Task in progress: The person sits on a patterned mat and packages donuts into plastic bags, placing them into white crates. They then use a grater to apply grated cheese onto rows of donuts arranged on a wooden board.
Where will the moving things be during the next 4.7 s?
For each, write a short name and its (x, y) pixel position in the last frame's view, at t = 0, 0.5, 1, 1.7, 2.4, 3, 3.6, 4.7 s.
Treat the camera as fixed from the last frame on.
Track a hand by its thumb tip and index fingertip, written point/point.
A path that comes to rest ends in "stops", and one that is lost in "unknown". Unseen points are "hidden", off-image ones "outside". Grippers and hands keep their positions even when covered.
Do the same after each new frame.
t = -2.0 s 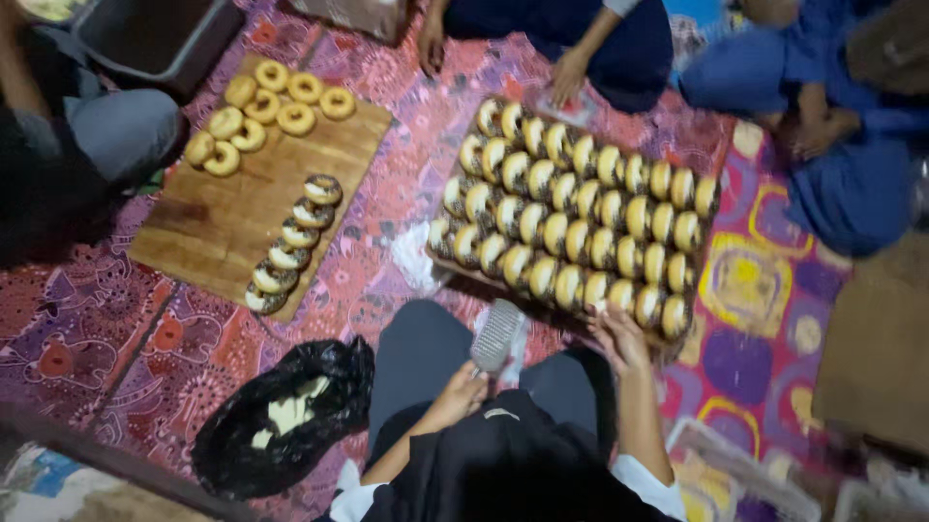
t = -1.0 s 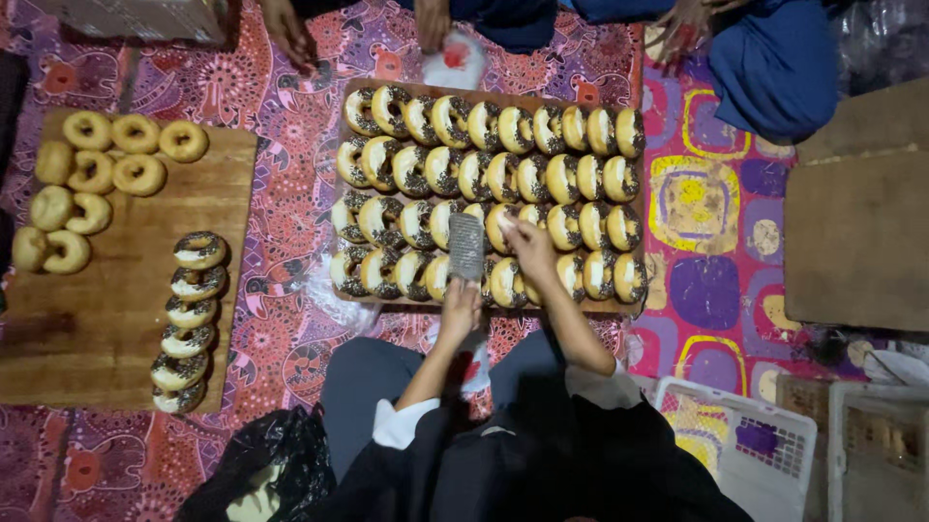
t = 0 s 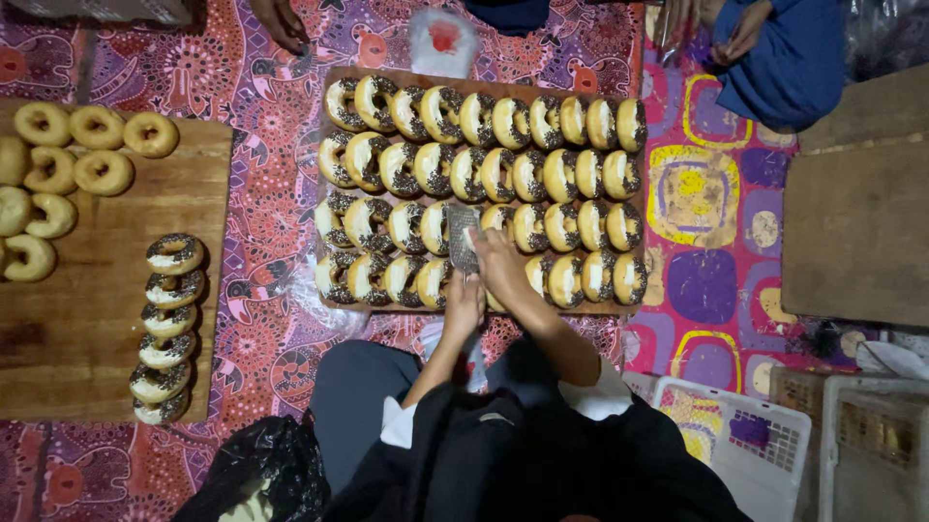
metal hand grater: (463, 242) (478, 284) (486, 247) (494, 298) (518, 238) (524, 242) (525, 242) outside
small cheese piece: (469, 236) (524, 212) (493, 224) (539, 214) (523, 234) (525, 213) (528, 218) hidden
left hand: (475, 274)/(477, 278) (486, 324)/(490, 321) (496, 281)/(501, 275) (501, 332)/(506, 334) (526, 273)/(528, 276) (529, 275)/(532, 266) (530, 277)/(532, 267) outside
right hand: (479, 244)/(473, 231) (525, 225)/(520, 212) (504, 235)/(497, 217) (545, 221)/(536, 210) (531, 237)/(523, 224) (528, 226)/(528, 224) (527, 226)/(529, 222) (484, 305)/(490, 305)

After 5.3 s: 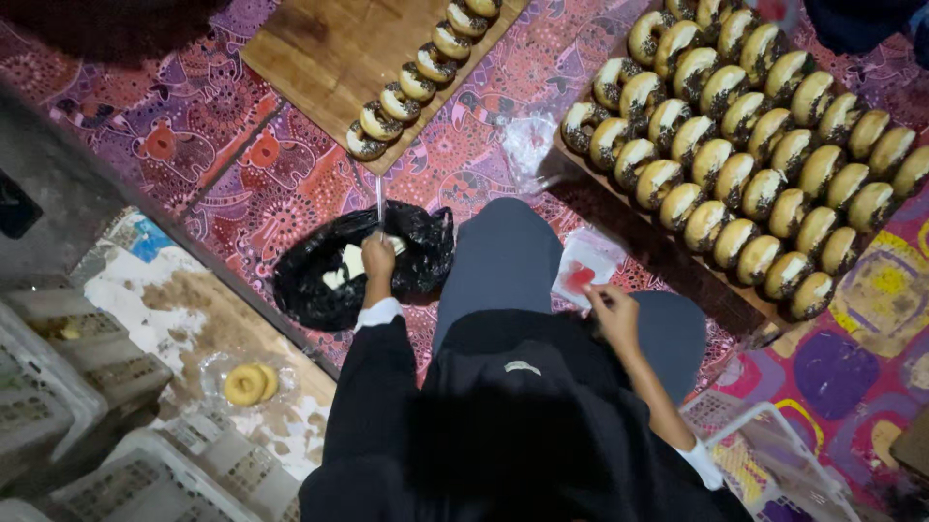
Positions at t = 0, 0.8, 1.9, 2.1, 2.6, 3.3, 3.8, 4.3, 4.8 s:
metal hand grater: (380, 203) (331, 228) (422, 212) (525, 213) (688, 299) (756, 255) (792, 240) (820, 274) (816, 323)
large cheese block: hidden (344, 256) (514, 300) (627, 322) (704, 359) (836, 321) (866, 224) (922, 289) outside
left hand: (387, 229)/(386, 229) (361, 245)/(343, 245) (483, 297)/(469, 278) (546, 273)/(545, 288) (656, 330)/(658, 344) (726, 288)/(722, 301) (778, 279)/(777, 286) (797, 309)/(796, 305) (788, 352)/(794, 347)
right hand: (588, 289)/(590, 292) (584, 298)/(584, 304) (536, 309)/(552, 260) (633, 321)/(651, 283) (703, 370)/(746, 344) (845, 337)/(845, 323) (855, 230)/(895, 218) (918, 292)/outside outside

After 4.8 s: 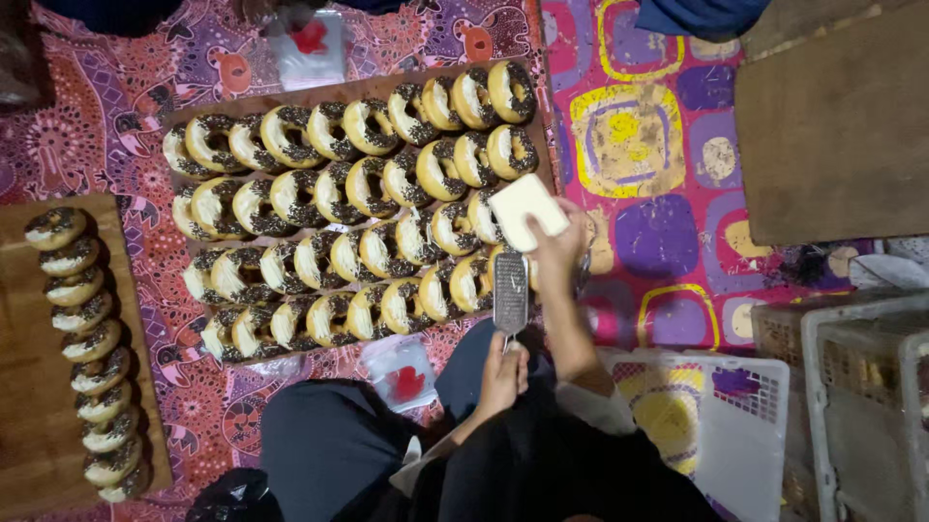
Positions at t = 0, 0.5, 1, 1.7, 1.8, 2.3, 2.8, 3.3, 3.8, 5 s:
metal hand grater: (509, 294) (508, 216) (506, 221) (476, 212) (452, 202) (443, 176) (480, 231) (444, 244) (398, 219) (322, 259)
large cheese block: (527, 212) (536, 205) (578, 169) (550, 131) (561, 140) (507, 154) (480, 146) (435, 164) (398, 170) (279, 193)
left hand: (512, 340)/(513, 329) (529, 260)/(528, 250) (517, 264)/(518, 258) (490, 260)/(490, 255) (471, 246)/(473, 248) (469, 213)/(467, 209) (486, 264)/(486, 253) (451, 275)/(451, 262) (419, 268)/(413, 250) (335, 293)/(329, 274)
right hand: (529, 216)/(551, 195) (538, 217)/(553, 196) (588, 171)/(591, 163) (541, 142)/(573, 122) (553, 148)/(585, 134) (503, 165)/(531, 142) (477, 162)/(496, 137) (430, 174)/(448, 148) (396, 182)/(408, 153) (275, 197)/(282, 166)

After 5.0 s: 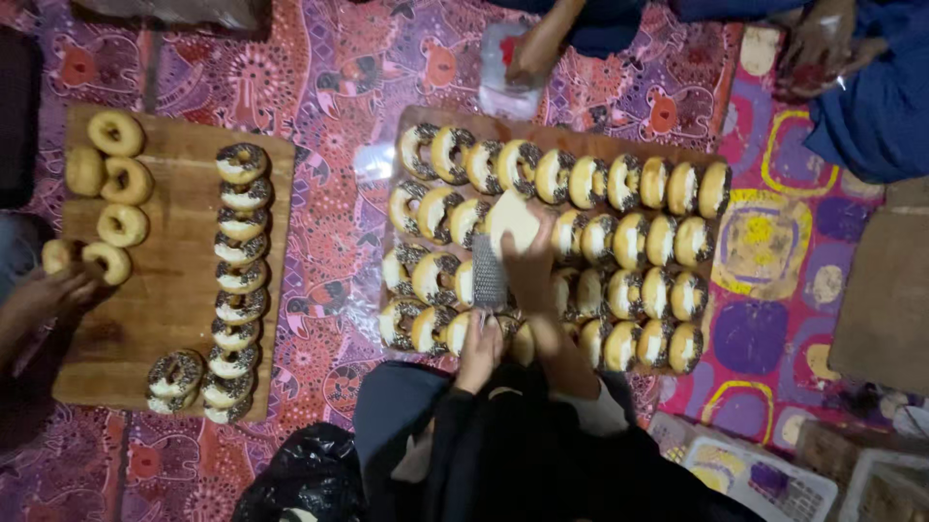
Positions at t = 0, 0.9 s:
metal hand grater: (488, 273) (401, 232)
large cheese block: (511, 223) (406, 208)
left hand: (493, 311)/(489, 289) (419, 281)/(412, 264)
right hand: (505, 225)/(524, 199) (408, 222)/(422, 193)

